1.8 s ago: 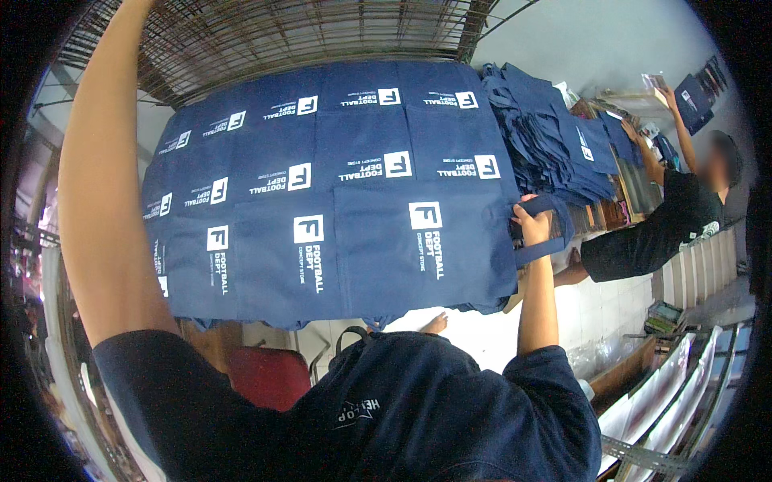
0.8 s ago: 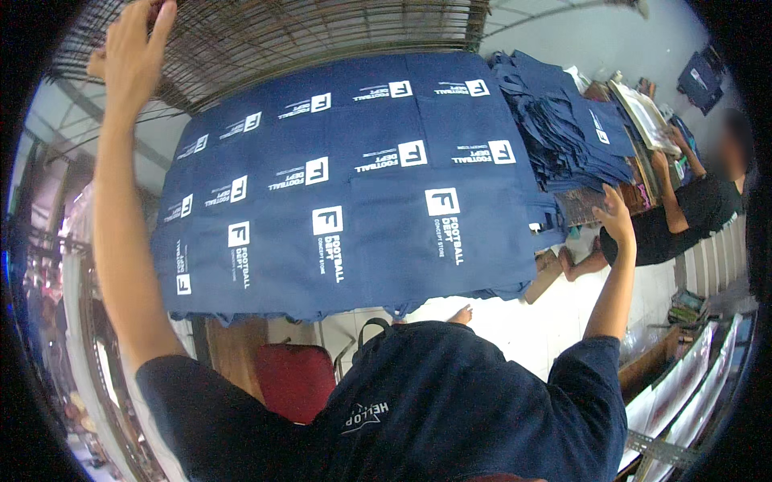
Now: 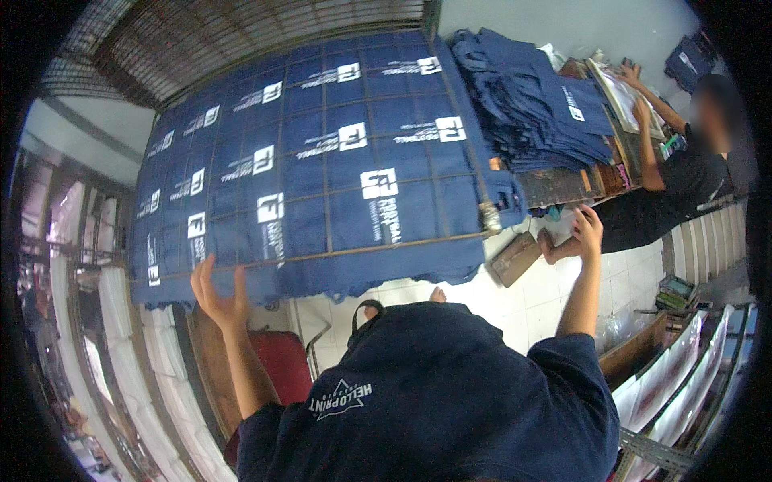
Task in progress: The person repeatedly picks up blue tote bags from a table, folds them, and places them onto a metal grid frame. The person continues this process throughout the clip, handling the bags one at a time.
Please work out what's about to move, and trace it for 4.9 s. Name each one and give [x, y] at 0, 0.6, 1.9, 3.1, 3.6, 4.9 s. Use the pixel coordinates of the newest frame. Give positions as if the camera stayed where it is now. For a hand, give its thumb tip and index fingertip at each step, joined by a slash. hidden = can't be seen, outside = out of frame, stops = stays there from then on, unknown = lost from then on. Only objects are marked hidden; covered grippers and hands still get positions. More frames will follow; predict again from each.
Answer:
navy printed tote bag: [569, 102] [580, 102] [182, 79] [171, 137] [163, 142] [164, 137]
left hand: [241, 267]/[219, 255] [323, 321]/[308, 319] [102, 83]/[104, 83] [171, 160]/[174, 159] [171, 160]/[176, 165] [119, 139]/[129, 143]
right hand: [579, 215]/[583, 210] [551, 119]/[559, 113] [543, 162]/[544, 143] [531, 240]/[539, 229] [538, 248]/[545, 237] [571, 166]/[579, 169]

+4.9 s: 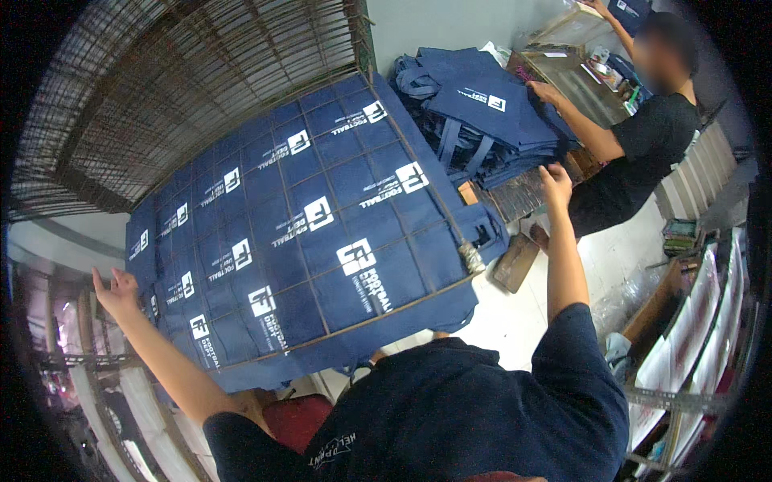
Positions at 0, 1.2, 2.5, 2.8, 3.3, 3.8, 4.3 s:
navy printed tote bag: [476, 96] [585, 102] [622, 221] [643, 242] [629, 246] [612, 258] [612, 242]
left hand: [100, 272]/[111, 273] [188, 317]/[176, 320] [150, 284]/[145, 282] [138, 307]/[132, 310] [134, 304]/[128, 299] stops
right hand: [537, 165]/[545, 165] [615, 105]/[614, 82] [691, 241]/[706, 221] [703, 251]/[718, 232] [705, 254]/[712, 224] [696, 260]/[711, 229] [707, 200]/[707, 157]

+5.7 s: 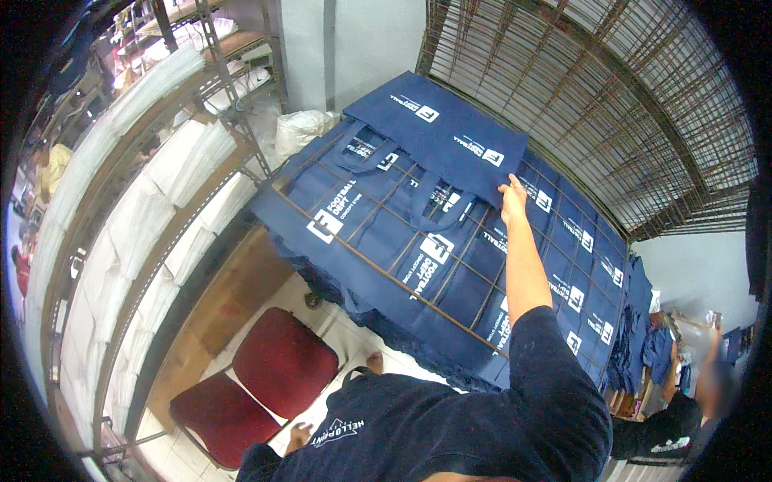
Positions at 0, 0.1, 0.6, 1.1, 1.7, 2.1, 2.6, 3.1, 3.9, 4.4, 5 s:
navy printed tote bag: hidden hidden hidden hidden hidden hidden hidden hidden hidden [681, 373] [647, 341]
left hand: [306, 424]/[299, 424] [296, 414]/[290, 412] [302, 387]/[296, 384] [303, 397]/[297, 392] [382, 372]/[381, 365] outside outside [554, 451]/[556, 446] [389, 398]/[385, 395] [382, 397]/[378, 391] [348, 407]/[343, 402]
right hand: [499, 188]/[510, 174] [497, 187]/[507, 173] [495, 180]/[506, 169] [498, 178]/[510, 168] [607, 282]/[615, 271] [642, 380]/[648, 376] [674, 401]/[679, 395] [606, 383]/[620, 371] [584, 385]/[595, 369] [641, 371]/[638, 368] [637, 354]/[627, 356]

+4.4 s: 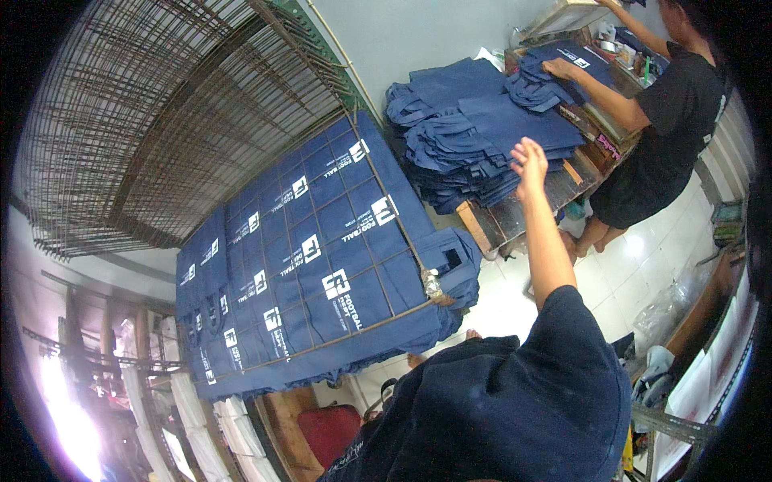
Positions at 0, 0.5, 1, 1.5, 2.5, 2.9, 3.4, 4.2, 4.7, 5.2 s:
navy printed tote bag: [572, 60] [511, 99] [524, 116] [536, 91] [183, 263] [240, 238] stops
left hand: [382, 407]/[380, 405] [371, 432]/[370, 431] [384, 432]/[385, 427] [395, 383]/[387, 384] [371, 403]/[367, 405] [374, 418]/[374, 420] [369, 413]/[368, 414] [368, 412]/[366, 415] [385, 411]/[381, 410] [384, 403]/[381, 395]
right hand: [523, 139]/[522, 139] [528, 116]/[528, 130] [561, 134]/[565, 132] [535, 57]/[515, 37] [230, 237]/[210, 209] [276, 222]/[275, 198] [281, 214]/[280, 193] [276, 218]/[275, 194] [305, 198]/[305, 175] [547, 173]/[550, 168]

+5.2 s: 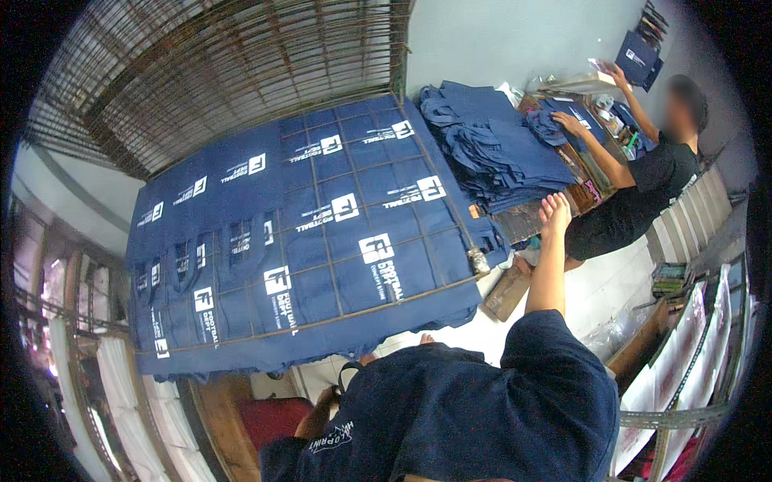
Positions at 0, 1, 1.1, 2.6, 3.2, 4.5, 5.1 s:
navy printed tote bag: [574, 118] [538, 153] [539, 155] [289, 138] [307, 154] stops
left hand: [345, 397]/[341, 389] [368, 411]/[361, 405] [369, 411]/[363, 406] [359, 390]/[353, 391] [360, 397]/[355, 399] [356, 395]/[351, 395] [355, 375]/[352, 379]
right hand: [557, 194]/[558, 192] [536, 174]/[540, 180] [538, 173]/[542, 177] [366, 157]/[355, 131] [364, 158]/[360, 141] [406, 145]/[407, 129] [557, 204]/[557, 201]

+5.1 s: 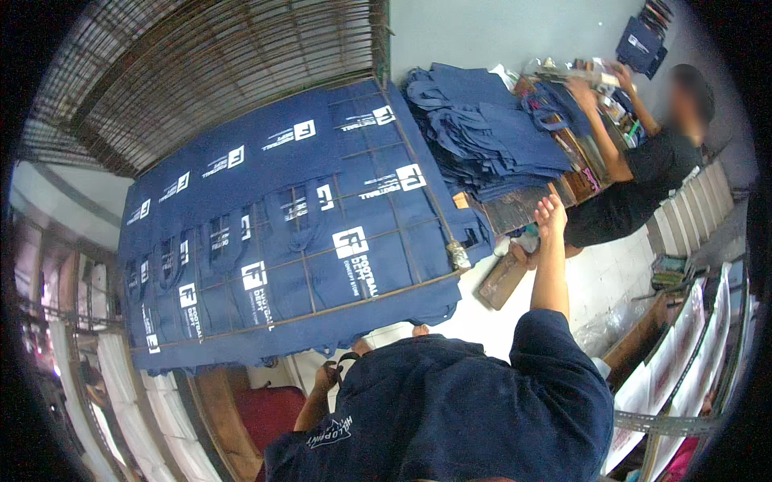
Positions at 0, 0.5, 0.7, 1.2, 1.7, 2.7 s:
navy printed tote bag: hidden [553, 104] [553, 104] [508, 117] [515, 104] [357, 116]
left hand: [341, 366]/[338, 369] [342, 382]/[343, 379] [341, 395]/[341, 391] [357, 399]/[349, 397] [364, 373]/[357, 373] [360, 392]/[351, 390]
right hand: [550, 195]/[551, 193] [557, 163]/[543, 169] [542, 144]/[527, 155] [521, 132]/[522, 137] [532, 87]/[522, 49] [419, 132]/[410, 110]

